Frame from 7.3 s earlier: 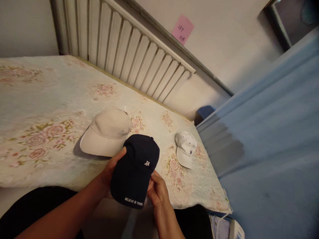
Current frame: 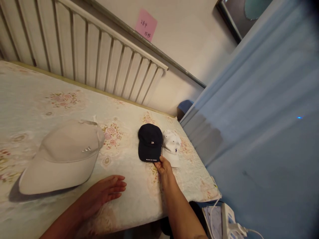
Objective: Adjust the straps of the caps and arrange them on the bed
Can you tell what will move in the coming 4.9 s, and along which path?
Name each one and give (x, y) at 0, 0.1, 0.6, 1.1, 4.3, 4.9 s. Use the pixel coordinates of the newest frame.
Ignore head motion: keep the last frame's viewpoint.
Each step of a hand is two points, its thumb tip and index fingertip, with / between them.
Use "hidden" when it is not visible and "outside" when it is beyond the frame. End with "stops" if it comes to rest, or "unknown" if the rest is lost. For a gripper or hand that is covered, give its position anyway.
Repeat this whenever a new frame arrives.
beige baseball cap: (65, 157) (65, 157) (65, 157) (65, 157) (61, 156) (67, 146)
left hand: (117, 178)/(124, 179) (117, 178)/(124, 179) (119, 178)/(124, 180) (118, 179)/(124, 181) (101, 175)/(106, 180) (106, 175)/(106, 172)
right hand: (160, 156)/(160, 155) (160, 158)/(160, 156) (153, 162)/(153, 162) (154, 161)/(154, 161) (83, 182)/(80, 165) (102, 158)/(98, 162)

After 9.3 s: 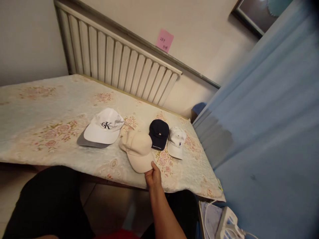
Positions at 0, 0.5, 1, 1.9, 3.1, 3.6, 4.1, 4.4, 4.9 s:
beige baseball cap: (138, 149) (138, 150) (139, 150) (139, 154) (149, 156) (150, 152) (150, 151) (151, 149) (149, 147)
right hand: (152, 161)/(150, 157) (152, 162)/(150, 157) (153, 162)/(151, 158) (155, 163)/(151, 160) (145, 163)/(144, 153) (157, 153)/(157, 147) (159, 150)/(156, 145) (158, 152)/(158, 144) (151, 155)/(150, 153)

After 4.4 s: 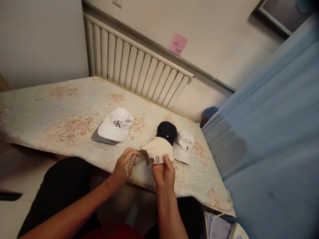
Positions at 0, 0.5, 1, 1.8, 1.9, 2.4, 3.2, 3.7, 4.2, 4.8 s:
beige baseball cap: (158, 149) (157, 147) (158, 148) (162, 158) (159, 160) (149, 165) (154, 165) (154, 165) (154, 166) (151, 167)
left hand: (138, 157)/(141, 157) (148, 159)/(150, 159) (149, 156)/(151, 158) (150, 152)/(152, 155) (150, 154)/(151, 156) (143, 153)/(145, 153) (139, 150)/(140, 151) (141, 156)/(146, 147) (139, 161)/(146, 156) (138, 160)/(141, 157)
right hand: (165, 153)/(165, 145) (158, 155)/(157, 154) (165, 150)/(164, 152) (174, 146)/(174, 150) (169, 147)/(169, 151) (149, 148)/(149, 151) (145, 151)/(143, 150) (144, 155)/(142, 153) (144, 159)/(144, 156) (143, 163)/(144, 152)

